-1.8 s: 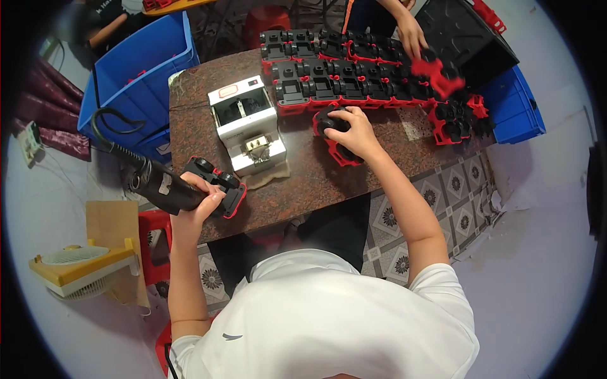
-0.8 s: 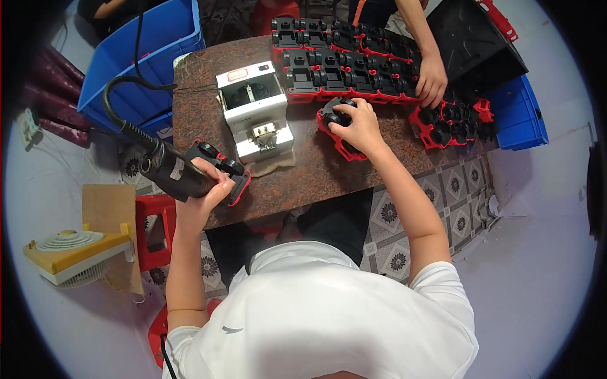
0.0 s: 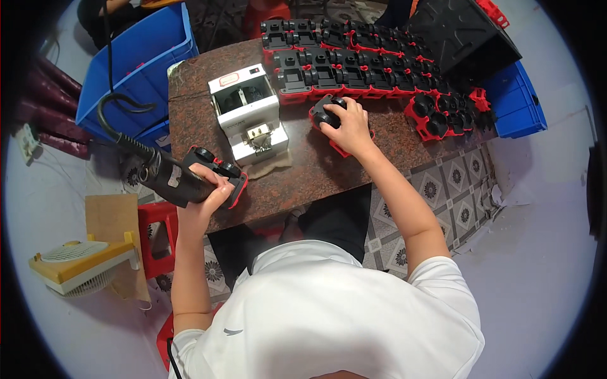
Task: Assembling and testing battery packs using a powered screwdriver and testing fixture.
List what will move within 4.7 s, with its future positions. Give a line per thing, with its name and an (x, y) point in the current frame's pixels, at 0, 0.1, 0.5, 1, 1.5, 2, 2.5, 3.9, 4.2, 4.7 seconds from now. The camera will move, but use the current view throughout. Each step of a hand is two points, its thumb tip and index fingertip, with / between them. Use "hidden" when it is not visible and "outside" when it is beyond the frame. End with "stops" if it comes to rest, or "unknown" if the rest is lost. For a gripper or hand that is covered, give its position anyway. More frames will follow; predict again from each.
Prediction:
black electric screwdriver: (178, 182) (180, 181) (287, 178) (309, 134) (302, 122) (286, 116) (274, 109) (238, 134) (269, 116) (261, 106)
left hand: (225, 184)/(214, 181) (227, 186)/(215, 182) (296, 210)/(292, 176) (195, 181)/(191, 179) (210, 173)/(206, 166) (211, 175)/(203, 164) stops
right hand: (325, 125)/(328, 106) (324, 123)/(330, 100) (266, 227)/(250, 175) (279, 148)/(294, 112) (273, 121)/(291, 89) (256, 119)/(280, 86) (247, 108)/(264, 81) (223, 148)/(223, 119) (243, 120)/(260, 90) (241, 96)/(246, 82)

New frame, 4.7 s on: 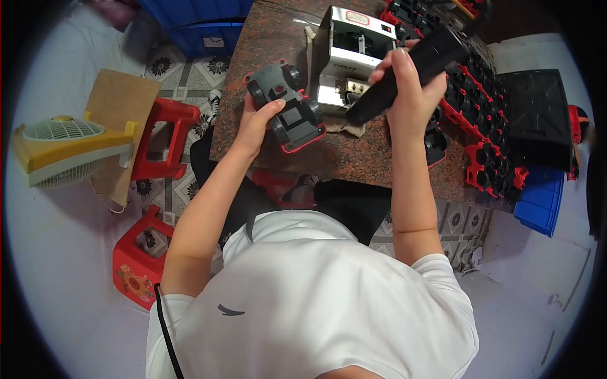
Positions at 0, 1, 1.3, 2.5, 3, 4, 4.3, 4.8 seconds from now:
black electric screwdriver: (408, 75) (347, 105) (407, 104) (420, 61) (366, 33) (435, 86) (425, 92) (418, 57)
black and red toy car assembly: (286, 105) (286, 103) (286, 105) (286, 124) (288, 125) (293, 128) stops
right hand: (397, 50)/(404, 40) (286, 127)/(309, 79) (367, 107)/(394, 61) (402, 37)/(411, 23) (330, 21)/(355, 4) (406, 68)/(437, 51) (398, 77)/(430, 64) (399, 35)/(408, 24)

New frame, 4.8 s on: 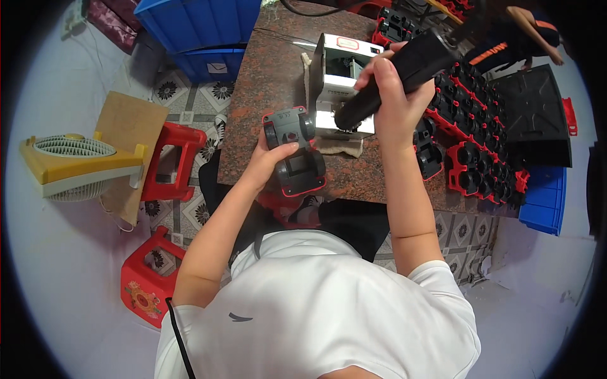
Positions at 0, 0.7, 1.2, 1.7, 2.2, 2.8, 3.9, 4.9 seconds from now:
black electric screwdriver: (398, 79) (300, 61) (290, 61) (310, 58) (430, 146) (516, 216) (407, 113) (380, 126)
black and red toy car assembly: (294, 151) (296, 153) (297, 155) (293, 157) (273, 81) (284, 67) stops
black and red toy car assembly: (427, 152) (427, 152) (427, 152) (427, 152) (427, 152) (416, 141) (269, 123) (279, 137)
left hand: (294, 146)/(286, 125) (295, 145)/(286, 122) (298, 147)/(283, 122) (295, 146)/(283, 123) (271, 68)/(260, 65) (416, 136)/(407, 134) (265, 116)/(254, 105) (279, 131)/(264, 116)
right hand: (378, 60)/(387, 48) (257, 75)/(281, 40) (244, 75)/(265, 45) (259, 65)/(289, 32) (384, 143)/(418, 115) (496, 204)/(522, 182) (377, 99)/(406, 92) (339, 127)/(363, 97)

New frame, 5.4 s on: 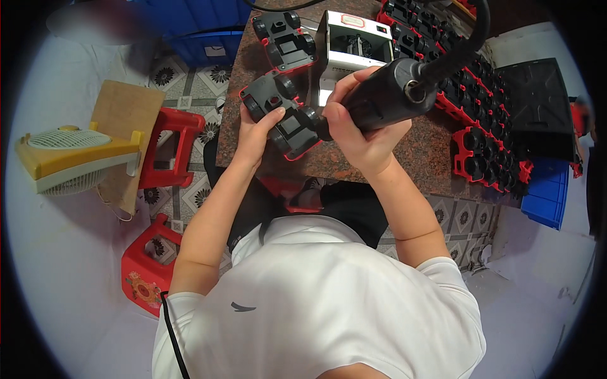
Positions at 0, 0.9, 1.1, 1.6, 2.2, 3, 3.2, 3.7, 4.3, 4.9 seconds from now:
black electric screwdriver: (379, 100) (410, 88) (404, 71) (366, 102) (325, 136) (410, 92) (405, 79) (361, 30) (317, 23) (385, 32)
black and red toy car assembly: (280, 115) (280, 114) (280, 114) (281, 113) (280, 111) (282, 115) (282, 121) (286, 129) stops
right hand: (322, 108)/(351, 75) (379, 75)/(408, 58) (386, 52)/(400, 43) (318, 114)/(344, 68) (276, 156)/(285, 121) (372, 81)/(407, 60) (381, 64)/(402, 52) (325, 19)/(351, 3) (273, 30)/(299, 6) (348, 13)/outside

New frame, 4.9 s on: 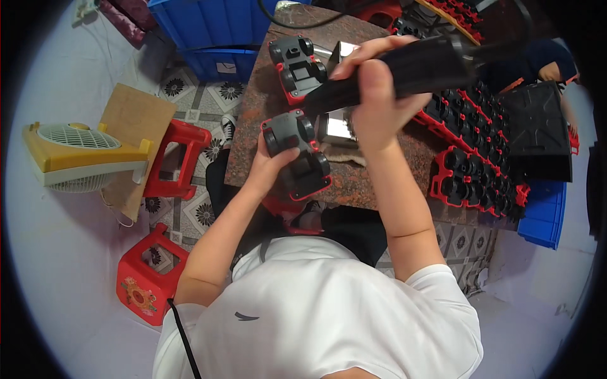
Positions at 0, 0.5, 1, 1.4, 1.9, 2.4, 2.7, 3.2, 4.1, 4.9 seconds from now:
black electric screwdriver: (394, 76) (417, 129) (421, 119) (415, 129) (397, 87) (307, 64) (295, 64) (272, 78) (432, 194) (491, 238)
black and red toy car assembly: (296, 154) (293, 155) (294, 153) (294, 155) (294, 153) (300, 157) (302, 158) (303, 165) (256, 83) (266, 81)
left hand: (295, 153)/(282, 128) (293, 152)/(280, 128) (292, 150)/(282, 129) (293, 153)/(281, 128) (292, 151)/(280, 127) (297, 151)/(283, 126) (298, 150)/(283, 125) (298, 154)/(278, 124) (246, 70)/(245, 75) (446, 200)/(446, 177)
right hand: (363, 56)/(387, 38) (382, 117)/(415, 99) (399, 105)/(421, 89) (379, 119)/(412, 99) (381, 67)/(388, 55) (267, 69)/(292, 41) (255, 74)/(278, 44) (233, 90)/(248, 61) (395, 195)/(423, 170) (468, 235)/(502, 213)

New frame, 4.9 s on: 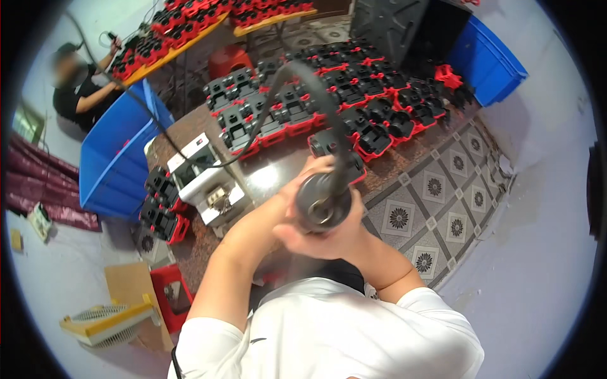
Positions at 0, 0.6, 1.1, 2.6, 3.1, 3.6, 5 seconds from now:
black electric screwdriver: (321, 204) (227, 164) (216, 178) (193, 147) (212, 184) (210, 185) (185, 244)
black and red toy car assembly: (339, 156) (206, 266) (207, 258) (212, 250) stops
left hand: (340, 180)/(333, 159) (200, 265)/(199, 257) (197, 258)/(192, 250) (201, 252)/(190, 245) stops
right hand: (277, 230)/(299, 176) (204, 177)/(208, 150) (199, 189)/(200, 165) (172, 149)/(183, 120) (194, 199)/(197, 166) (194, 199)/(197, 169) (185, 265)/(166, 241)

